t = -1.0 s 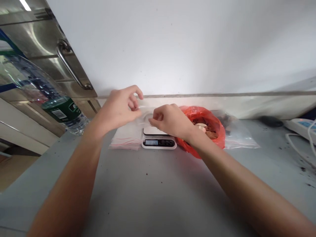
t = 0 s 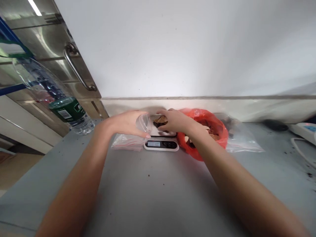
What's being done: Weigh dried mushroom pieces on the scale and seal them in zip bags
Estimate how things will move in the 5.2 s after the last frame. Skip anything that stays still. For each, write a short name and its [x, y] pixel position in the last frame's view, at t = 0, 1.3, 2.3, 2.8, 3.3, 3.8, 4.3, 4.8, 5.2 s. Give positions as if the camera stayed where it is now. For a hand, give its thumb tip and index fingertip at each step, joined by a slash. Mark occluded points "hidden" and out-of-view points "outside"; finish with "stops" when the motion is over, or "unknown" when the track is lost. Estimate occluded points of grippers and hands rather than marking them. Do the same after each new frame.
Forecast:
clear zip bag with red seal: [142, 124] [146, 126] [146, 125] [147, 122] [142, 122] [143, 117] [159, 119] [177, 117] [184, 121]
bunch of brown dried mushroom pieces: [160, 121] [162, 122] [160, 123] [163, 110] [137, 132] [139, 127] [158, 140] [180, 134] [185, 137]
left hand: [151, 138]/[150, 115] [155, 138]/[155, 122] [161, 139]/[158, 124] [165, 129]/[159, 121] [164, 120]/[159, 114] [159, 112]/[152, 106] [157, 87]/[171, 98] [170, 98]/[168, 104] [170, 98]/[166, 107]
right hand: [163, 130]/[155, 117] [162, 126]/[160, 126] [160, 129]/[154, 127] [154, 115]/[158, 110] [153, 109]/[149, 100] [167, 109]/[154, 103] [170, 94]/[186, 96] [182, 99]/[204, 104] [192, 101]/[198, 98]

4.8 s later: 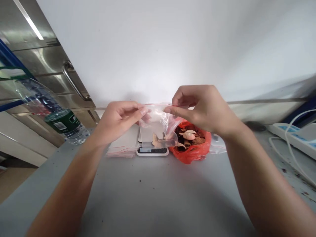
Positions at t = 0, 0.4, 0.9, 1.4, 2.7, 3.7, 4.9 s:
clear zip bag with red seal: [159, 126] [164, 128] [155, 132] [148, 126] [187, 131] [217, 133] hidden
bunch of brown dried mushroom pieces: [163, 140] [166, 143] [159, 142] [150, 137] [181, 141] hidden hidden
left hand: [150, 110]/[151, 114] [150, 110]/[149, 117] [155, 115]/[156, 123] [143, 106]/[142, 114] [158, 107]/[161, 102] [195, 153]/[196, 144] [143, 143]/[144, 145]
right hand: [161, 111]/[179, 114] [167, 112]/[173, 109] [159, 115]/[160, 123] [157, 114]/[167, 117] [186, 132]/[173, 131] [221, 130]/[209, 122] [182, 147]/[183, 142]

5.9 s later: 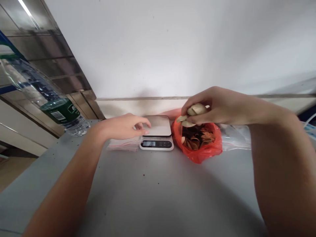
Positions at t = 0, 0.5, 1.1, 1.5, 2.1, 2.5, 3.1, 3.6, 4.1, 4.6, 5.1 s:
clear zip bag with red seal: [124, 142] [124, 142] [124, 142] [124, 142] [124, 142] [124, 142] [124, 142] [124, 142] [125, 137] [135, 119] [141, 113]
bunch of pale dried mushroom pieces: [193, 115] [155, 125] stops
dark dried mushroom piece: hidden hidden hidden hidden hidden hidden [190, 122] [161, 121] stops
left hand: [148, 132]/[148, 130] [140, 130]/[141, 129] [145, 130]/[143, 131] [134, 131]/[133, 131] [125, 143]/[131, 135] [127, 143]/[131, 137] [129, 142]/[132, 136] [129, 143]/[134, 137] [124, 141]/[131, 139] [135, 118]/[135, 116] [152, 131]/[153, 103]
right hand: [185, 123]/[187, 122] [159, 129]/[153, 129] [156, 119]/[157, 123] [164, 115]/[162, 118] [178, 115]/[180, 118] [187, 143]/[187, 138] [194, 129]/[199, 129] [163, 125]/[161, 127] [167, 121]/[166, 123] [157, 119]/[146, 116] [148, 121]/[149, 121]

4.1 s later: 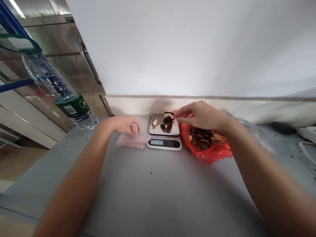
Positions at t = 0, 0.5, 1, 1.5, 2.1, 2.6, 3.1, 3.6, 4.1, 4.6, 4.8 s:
clear zip bag with red seal: [133, 134] [147, 116] [154, 110] [144, 120] [146, 125] [147, 125] [150, 126] [149, 126] stops
dark dried mushroom piece: [168, 121] [168, 121] [168, 120] [169, 120] [171, 120] [209, 125] hidden hidden hidden hidden hidden
brown dried mushroom piece: hidden hidden hidden hidden hidden hidden hidden [203, 121] [204, 114] [173, 125] [172, 126]
left hand: [132, 138]/[138, 136] [145, 115]/[144, 113] [163, 129]/[164, 100] [150, 136]/[148, 112] [148, 139]/[150, 120] [152, 141]/[149, 123] [155, 142]/[152, 118] [155, 143]/[152, 121] [153, 141]/[152, 121] stops
right hand: [176, 120]/[175, 122] [168, 117]/[156, 113] [158, 119]/[159, 119] [173, 121]/[174, 118] [175, 127]/[171, 125] [208, 130]/[215, 126] [201, 130]/[204, 128] [208, 125]/[208, 125] [203, 116]/[202, 117] [175, 121]/[174, 120] [176, 117]/[175, 117]

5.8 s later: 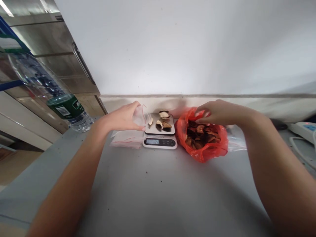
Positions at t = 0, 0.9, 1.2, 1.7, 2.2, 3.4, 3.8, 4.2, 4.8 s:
clear zip bag with red seal: [140, 118] [135, 119] [137, 121] [141, 125] [142, 119] [133, 119] [139, 122] [141, 119] [163, 125]
bunch of pale dried mushroom pieces: [159, 120] [156, 121] [157, 121] [161, 120] [151, 111] [127, 130] [128, 135] [135, 133] [166, 137]
left hand: [147, 129]/[140, 113] [145, 131]/[138, 110] [145, 134]/[140, 111] [149, 139]/[146, 117] [156, 128]/[154, 112] [144, 126]/[140, 112] [153, 133]/[147, 116] [159, 129]/[158, 109] [167, 108]/[167, 114]
right hand: [196, 121]/[198, 122] [154, 130]/[156, 116] [163, 128]/[156, 117] [166, 120]/[160, 116] [151, 117]/[145, 108] [159, 125]/[155, 133] [161, 116]/[150, 119] [151, 117]/[139, 112] [174, 112]/[183, 110]

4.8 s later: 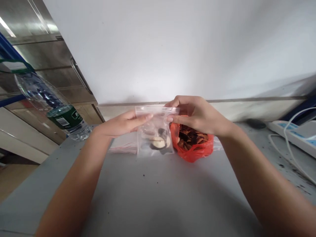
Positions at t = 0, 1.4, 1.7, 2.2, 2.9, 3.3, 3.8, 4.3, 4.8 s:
clear zip bag with red seal: [156, 130] [156, 118] [158, 118] [166, 120] [161, 127] [164, 130] [164, 133] [166, 136] [166, 138]
bunch of pale dried mushroom pieces: [159, 141] [159, 132] [163, 131] [168, 135] [160, 140] [162, 142] [162, 144] [164, 149] [164, 151]
left hand: [157, 116]/[160, 121] [161, 104]/[156, 113] [164, 102]/[160, 108] [158, 106]/[151, 111] [158, 111]/[152, 118] [160, 115]/[157, 122] [162, 116]/[158, 123] [164, 121]/[164, 125] [164, 120]/[166, 127]
right hand: [163, 119]/[171, 117] [165, 127]/[169, 119] [171, 122]/[179, 123] [174, 117]/[181, 121] [178, 119]/[186, 122] [176, 120]/[180, 124] [172, 124]/[178, 128] [169, 125]/[176, 128] [166, 123]/[176, 128]

